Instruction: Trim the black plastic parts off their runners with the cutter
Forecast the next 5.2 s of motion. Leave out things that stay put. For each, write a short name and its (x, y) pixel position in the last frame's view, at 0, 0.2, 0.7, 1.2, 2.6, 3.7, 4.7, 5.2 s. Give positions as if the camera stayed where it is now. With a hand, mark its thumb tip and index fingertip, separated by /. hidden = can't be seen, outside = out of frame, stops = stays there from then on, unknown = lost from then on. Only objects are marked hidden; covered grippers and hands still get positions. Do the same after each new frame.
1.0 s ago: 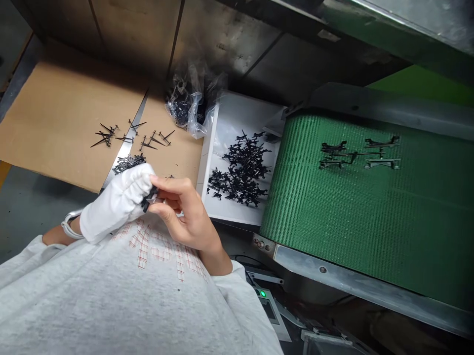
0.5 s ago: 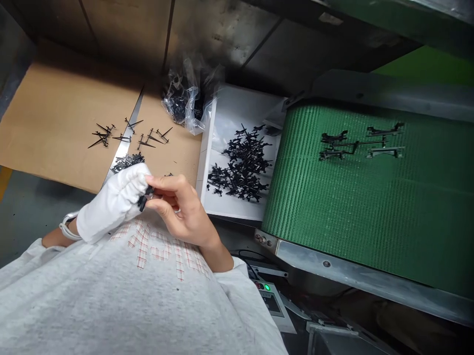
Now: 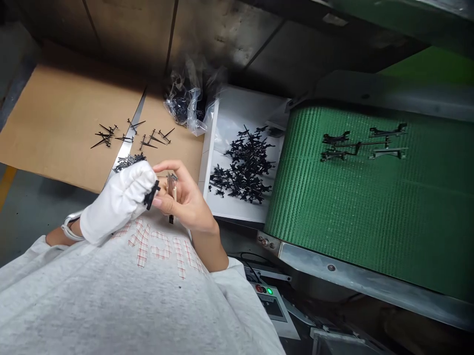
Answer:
metal cutter knife: (172, 195) (173, 196) (171, 193) hidden (181, 188) (165, 203) (186, 205) (170, 202)
small black plastic part: (152, 194) (155, 194) (152, 185) hidden hidden hidden hidden hidden
small black plastic part: hidden hidden hidden (172, 179) (156, 180) (159, 202) (157, 195) (156, 192)
left hand: (160, 174)/(147, 192) (157, 174)/(150, 193) (151, 164)/(147, 182) (134, 165)/(134, 165) (159, 175)/(141, 196) (161, 192)/(166, 203) unknown
right hand: (147, 202)/(151, 173) (158, 193)/(155, 175) (163, 184)/(159, 170) (167, 182)/(172, 176) (175, 189)/(165, 159) (154, 211)/(141, 184) (181, 207)/(164, 184) (152, 197)/(152, 181)

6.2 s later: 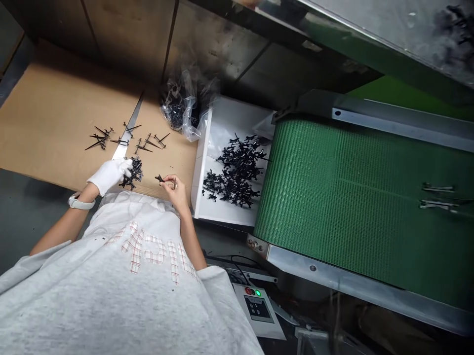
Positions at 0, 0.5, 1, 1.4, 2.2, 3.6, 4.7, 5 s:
metal cutter knife: (177, 200) (181, 198) (179, 205) (170, 208) (165, 213) (164, 216) (177, 210) (182, 211)
small black plastic part: (161, 179) (154, 185) (159, 187) (157, 189) hidden hidden (162, 208) (162, 208)
left hand: (134, 162)/(133, 171) (156, 181)/(136, 198) (159, 179)/(149, 198) (165, 177)/(152, 195) unknown
right hand: (160, 179)/(162, 181) (158, 190)/(157, 192) (159, 198)/(159, 198) (161, 216)/(158, 192) (153, 221)/(142, 189) (159, 230)/(144, 198) (161, 220)/(157, 193) (202, 199)/(171, 195)

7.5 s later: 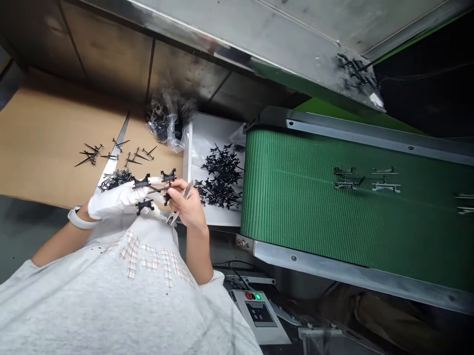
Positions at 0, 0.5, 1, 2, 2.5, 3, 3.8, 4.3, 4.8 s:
metal cutter knife: (180, 203) (168, 218) (185, 203) (137, 236) (156, 217) (192, 200) (186, 198) (186, 198) (196, 196)
black plastic runner with parts: (154, 190) (155, 203) (154, 205) (169, 173) (175, 171) (175, 174) (147, 212) hidden hidden
left hand: (154, 191)/(165, 186) (148, 222)/(155, 220) (146, 218)/(163, 223) (156, 177)/(157, 183) (165, 179)/(166, 182) (163, 181)/(164, 186) (138, 232)/(128, 225) unknown
right hand: (168, 187)/(169, 187) (168, 200)/(159, 180) (184, 205)/(170, 184) (126, 234)/(119, 204) (144, 218)/(135, 196) (191, 202)/(180, 183) (183, 202)/(176, 179) (182, 205)/(177, 182) (192, 201)/(185, 183)

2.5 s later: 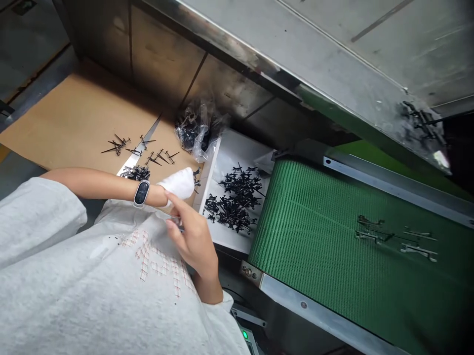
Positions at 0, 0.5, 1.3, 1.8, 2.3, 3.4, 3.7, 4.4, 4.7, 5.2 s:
metal cutter knife: (176, 221) (214, 214) (213, 210) (216, 211) (225, 211) (200, 217) stops
black plastic runner with parts: (195, 179) (195, 183) (167, 213) hidden hidden (178, 201) stops
left hand: (183, 184)/(183, 188) (182, 186)/(181, 192) (153, 229)/(149, 220) unknown
right hand: (164, 218)/(159, 195) (213, 215)/(204, 193) (209, 214)/(206, 189) (209, 216)/(212, 193) (219, 215)/(218, 195) (198, 222)/(192, 207) (201, 217)/(196, 203) (198, 224)/(197, 208) (198, 225)/(199, 208) (196, 219)/(196, 207)

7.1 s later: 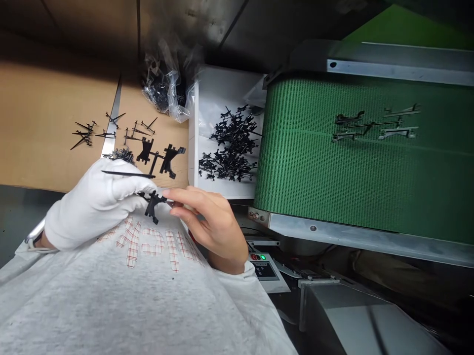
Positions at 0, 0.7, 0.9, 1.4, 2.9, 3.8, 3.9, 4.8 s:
black plastic runner with parts: (151, 176) (152, 174) (151, 174) (145, 165) stops
left hand: (154, 189)/(157, 198) (152, 187)/(157, 198) (148, 187)/(156, 194) (141, 181)/(152, 184) (145, 181)/(153, 185) (143, 181)/(153, 188) (143, 182)/(154, 188) (150, 187)/(157, 193)
right hand: (168, 210)/(158, 198) (170, 205)/(161, 193) (175, 203)/(166, 190) (165, 215)/(157, 204) (168, 214)/(158, 203) (169, 216)/(156, 205) (168, 217)/(157, 205) (172, 207)/(162, 197)

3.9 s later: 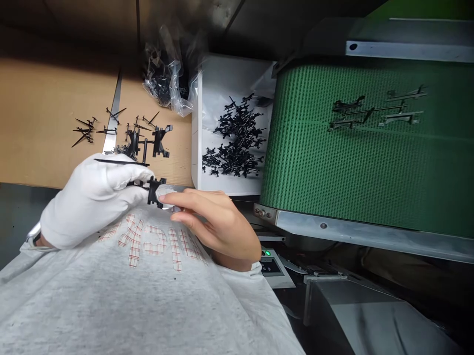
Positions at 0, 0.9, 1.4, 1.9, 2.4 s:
metal cutter knife: (173, 209) (181, 200) (179, 198) (165, 188) (211, 169)
black plastic runner with parts: (144, 164) (145, 165) (150, 160) (146, 145) (170, 140)
left hand: (144, 180)/(155, 187) (150, 185)/(158, 192) (158, 151)/(153, 160) (138, 142)/(142, 141) unknown
right hand: (170, 216)/(158, 204) (174, 206)/(164, 195) (147, 205)/(155, 172) (149, 192)/(154, 161) (192, 150)/(196, 153)

